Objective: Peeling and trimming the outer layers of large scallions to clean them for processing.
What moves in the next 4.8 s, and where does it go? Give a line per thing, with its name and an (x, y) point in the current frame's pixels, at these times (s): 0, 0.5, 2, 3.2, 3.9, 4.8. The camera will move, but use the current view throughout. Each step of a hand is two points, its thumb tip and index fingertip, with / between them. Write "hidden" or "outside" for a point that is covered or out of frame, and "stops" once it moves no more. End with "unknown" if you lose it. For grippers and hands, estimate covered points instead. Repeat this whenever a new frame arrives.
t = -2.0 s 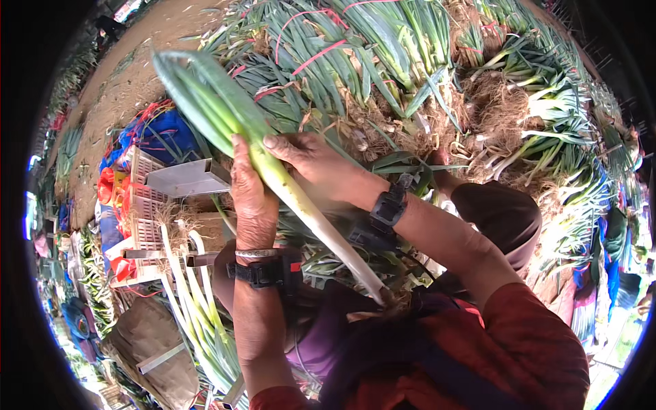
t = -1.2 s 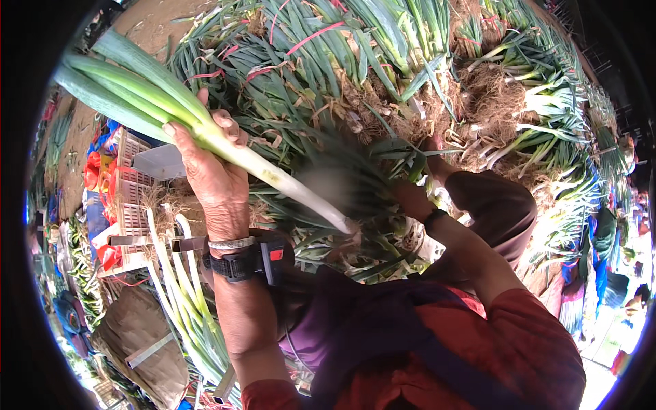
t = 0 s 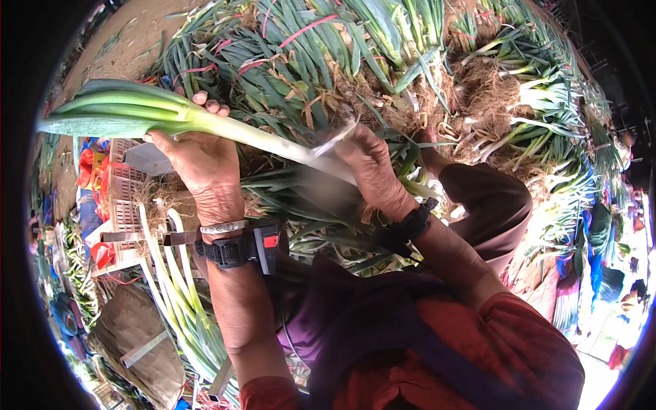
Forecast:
large scallion with a long white stalk: (215, 124) (200, 139) (225, 147) (221, 140) (213, 144) (209, 139)
left hand: (144, 135)/(187, 90) (129, 143)/(163, 107) (165, 105)/(195, 100) (181, 110)/(179, 115) (152, 129)/(158, 132) (161, 110)/(162, 105)
right hand: (339, 148)/(335, 140) (394, 230)/(389, 218) (336, 233)/(337, 206) (346, 201)/(343, 175) (363, 197)/(355, 176) (334, 189)/(324, 176)

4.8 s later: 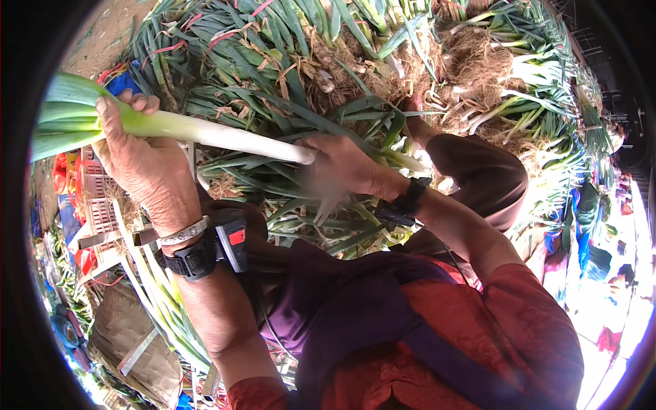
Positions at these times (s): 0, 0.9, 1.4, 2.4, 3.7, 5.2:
large scallion with a long white stalk: (164, 124) (163, 137) (160, 153) (151, 179) (101, 212) (113, 220)
left hand: (105, 101)/(109, 95) (83, 126)/(121, 100) (63, 161)/(102, 90) (64, 188)/(101, 128) (67, 232)/(87, 184) (66, 256)/(77, 208)
right hand: (314, 166)/(302, 151) (321, 184)/(310, 170) (308, 209)/(295, 187) (303, 206)/(307, 201) (356, 169)/(339, 161) (267, 167)/(259, 154)

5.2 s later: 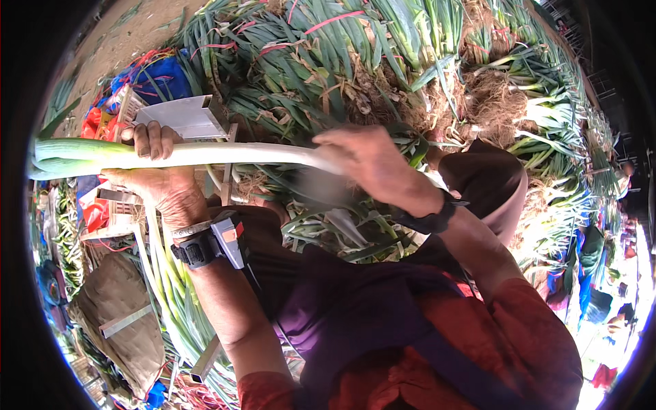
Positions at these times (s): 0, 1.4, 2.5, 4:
large scallion with a long white stalk: (172, 155) (190, 168) (209, 138) (230, 128)
left hand: (96, 178)/(132, 134) (94, 180)/(128, 113) (117, 134)/(151, 103) (204, 68)/(212, 77)
right hand: (327, 151)/(320, 140) (360, 160)/(355, 155) (338, 180)/(345, 164) (332, 217)/(327, 196)

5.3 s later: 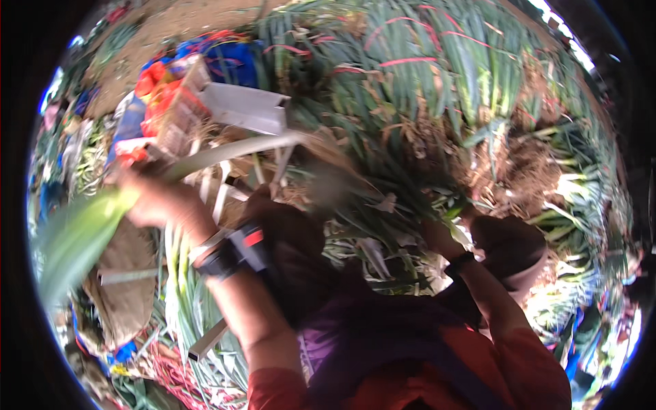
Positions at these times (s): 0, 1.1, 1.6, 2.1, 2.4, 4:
large scallion with a dirty brown stalk: hidden (321, 41) (298, 57) (332, 74) stops
thick scallion with a yellowish sheath: hidden hidden hidden (302, 73) (302, 73) (332, 68)
left hand: (134, 159)/(146, 159) (244, 91)/(247, 83) (263, 77)/(268, 65) (231, 59)/(242, 49) (217, 80)/(226, 70) (257, 142)/(264, 138)
right hand: (420, 234)/(421, 224) (318, 145)/(321, 149) (293, 87)/(287, 92) (345, 129)/(339, 127) (298, 144)/(298, 146) (366, 117)/(358, 115)

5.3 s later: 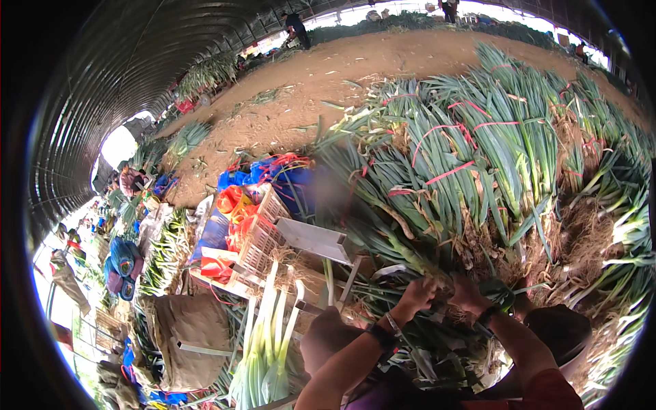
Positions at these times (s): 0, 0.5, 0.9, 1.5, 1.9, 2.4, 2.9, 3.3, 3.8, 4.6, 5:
thick scallion with a yellowish sheath: (392, 244) (389, 252) (387, 255) (410, 229) (440, 217) (452, 215) (481, 238) (424, 236) (391, 228) (372, 243) (369, 241)
bent green scallion leaf: hidden hidden hidden hidden (406, 252) (425, 252) (452, 270) (456, 261) (463, 238) (474, 267) (481, 316)
broad scallion leaf with pale sheath: hidden hidden hidden hidden hidden hidden hidden hidden (403, 150) (325, 168) (371, 178)
left hand: (434, 278)/(436, 286) (430, 294)/(428, 299) (424, 301)/(420, 301) (437, 301)/(430, 294) (440, 311)/(437, 306) (458, 295)/(450, 296) (417, 269)/(421, 257) (406, 229)/(412, 232) (388, 229)/(411, 227) (359, 223)/(370, 218) (352, 219)/(371, 210)
right hand: (447, 298)/(452, 277) (442, 301)/(438, 288) (435, 304)/(426, 298) (435, 306)/(426, 300) (424, 321)/(419, 315) (456, 306)/(452, 302) (477, 321)/(473, 309) (454, 332)/(464, 314) (440, 314)/(448, 288) (442, 291)/(442, 281) (442, 363)/(441, 361)

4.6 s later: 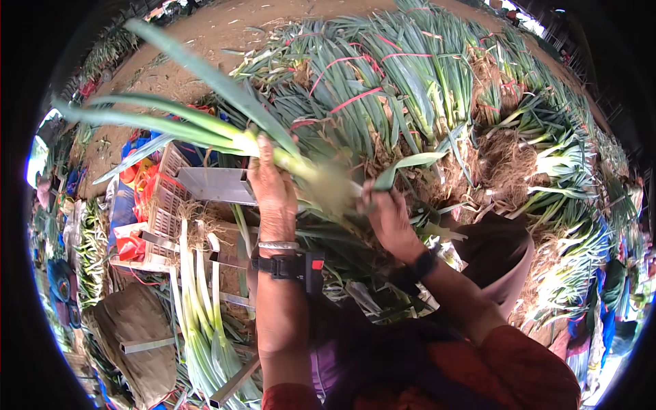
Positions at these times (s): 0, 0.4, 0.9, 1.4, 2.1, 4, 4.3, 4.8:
thick scallion with a yellowish sheath: (277, 157) (272, 156) (318, 142) (375, 140) (320, 122) (284, 108) (273, 121) (330, 126)
bent green scallion leaf: (402, 166) (421, 223) (421, 223) hidden hidden hidden hidden hidden
broad scallion leaf with pale sheath: (220, 84) (273, 88) (350, 95) (426, 154) (411, 216) (402, 222) (397, 206) (394, 246)
left hand: (261, 139)/(274, 135) (252, 135)/(274, 125) (315, 140)/(330, 139) (354, 149)/(375, 151) (319, 135)/(332, 126) (376, 226)/(378, 215) (275, 150)/(304, 147) (316, 157)/(350, 183)
right hand: (366, 208)/(364, 197) (384, 290)/(382, 288) (339, 156)/(343, 157) (386, 193)/(382, 192) (376, 258)/(377, 239) (378, 247)/(381, 230) (370, 245)/(380, 229) (377, 135)/(369, 117)

